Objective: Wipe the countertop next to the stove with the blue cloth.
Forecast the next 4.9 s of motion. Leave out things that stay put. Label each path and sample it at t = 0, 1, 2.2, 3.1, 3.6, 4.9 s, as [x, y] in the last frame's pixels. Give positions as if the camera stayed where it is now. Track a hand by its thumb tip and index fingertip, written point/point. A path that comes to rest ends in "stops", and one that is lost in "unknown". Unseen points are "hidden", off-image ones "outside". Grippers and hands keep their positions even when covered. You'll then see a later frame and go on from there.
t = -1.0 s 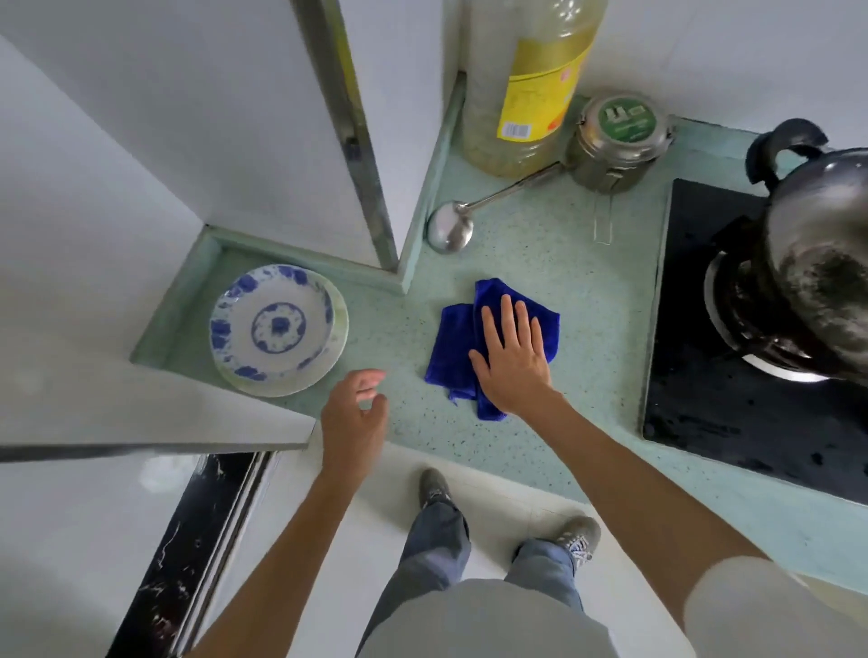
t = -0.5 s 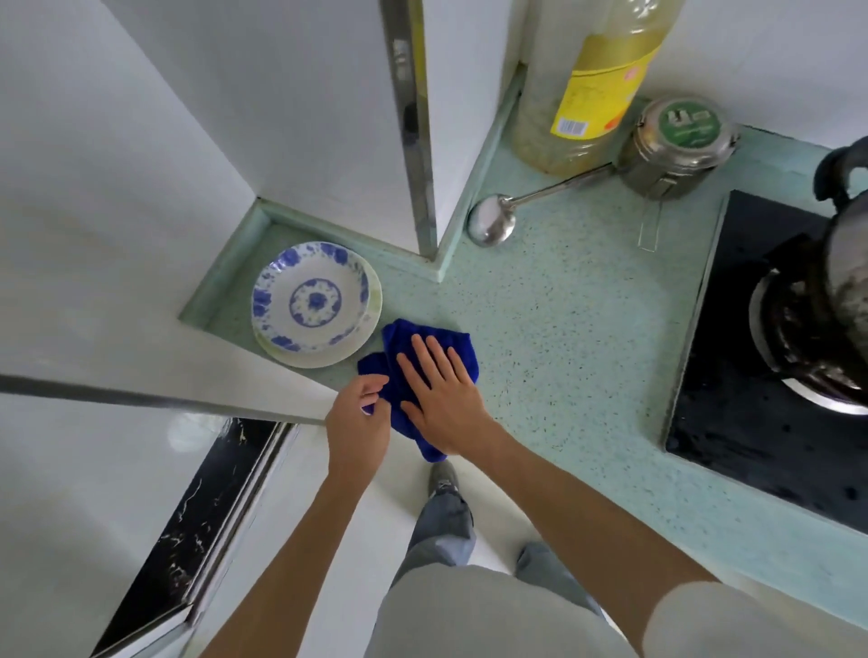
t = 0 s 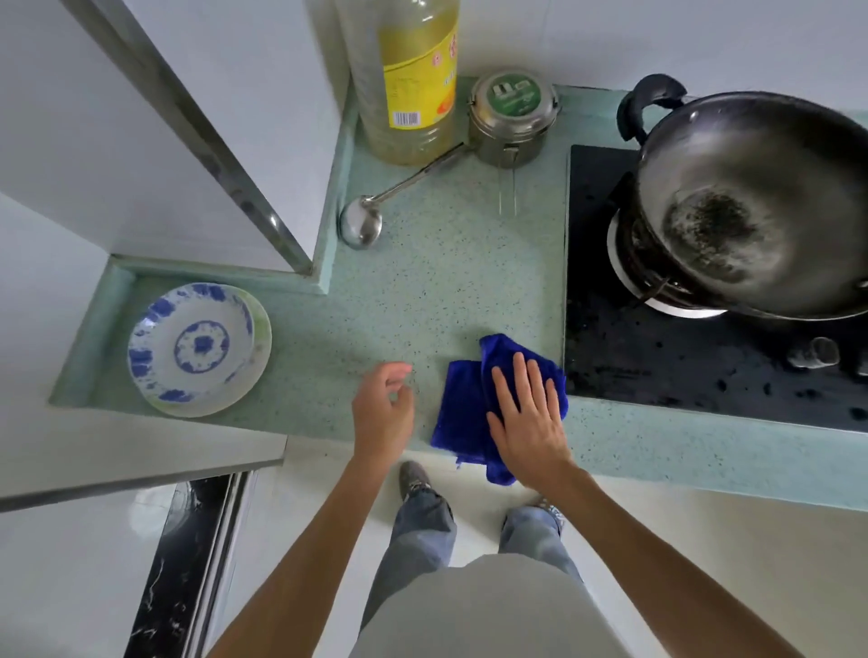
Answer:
blue cloth: [494, 404] [315, 389] [415, 327] [469, 421] [633, 502] outside
left hand: [401, 388]/[409, 368] [269, 439]/[273, 410] [311, 435]/[318, 410] [396, 426]/[408, 403] [629, 503]/[615, 455] unknown
right hand: [494, 414]/[502, 375] [302, 417]/[307, 371] [400, 333]/[423, 297] [453, 462]/[460, 417] [659, 489]/[641, 472] unknown

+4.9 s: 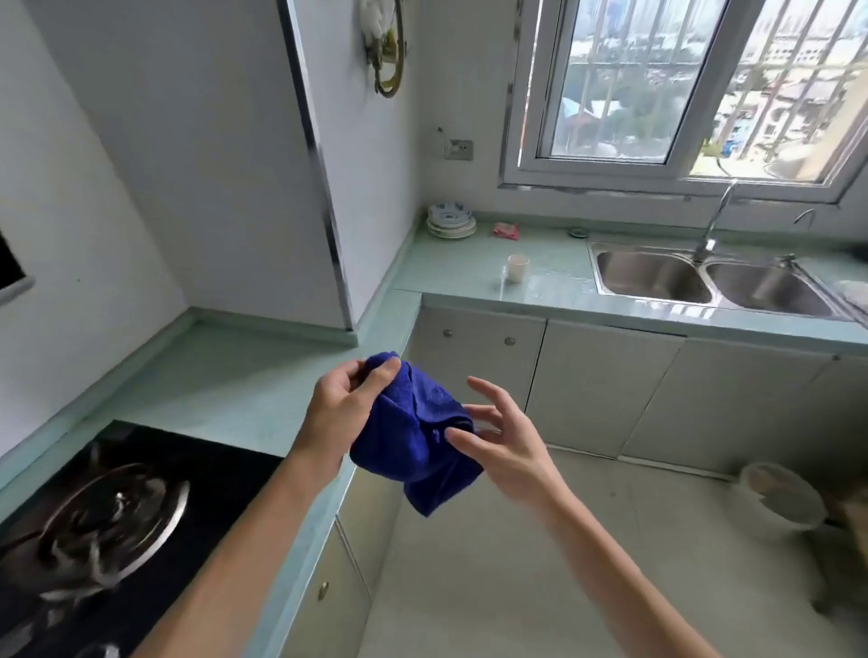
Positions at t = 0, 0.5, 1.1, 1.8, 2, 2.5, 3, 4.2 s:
blue cloth: [414, 431] [473, 322] [514, 229] [456, 212] [447, 207] [447, 247] [452, 226] [448, 246]
left hand: [397, 360]/[398, 371] [444, 315]/[434, 308] [519, 225]/[513, 207] [448, 205]/[452, 205] [442, 211]/[446, 208] [434, 255]/[436, 255] [450, 239]/[455, 232] [421, 272]/[421, 273]
right hand: [448, 433]/[464, 378] [502, 289]/[491, 275] [514, 208]/[504, 187] [468, 203]/[463, 206] [461, 211]/[457, 209] [466, 256]/[462, 255] [472, 193]/[461, 194] [483, 262]/[476, 264]

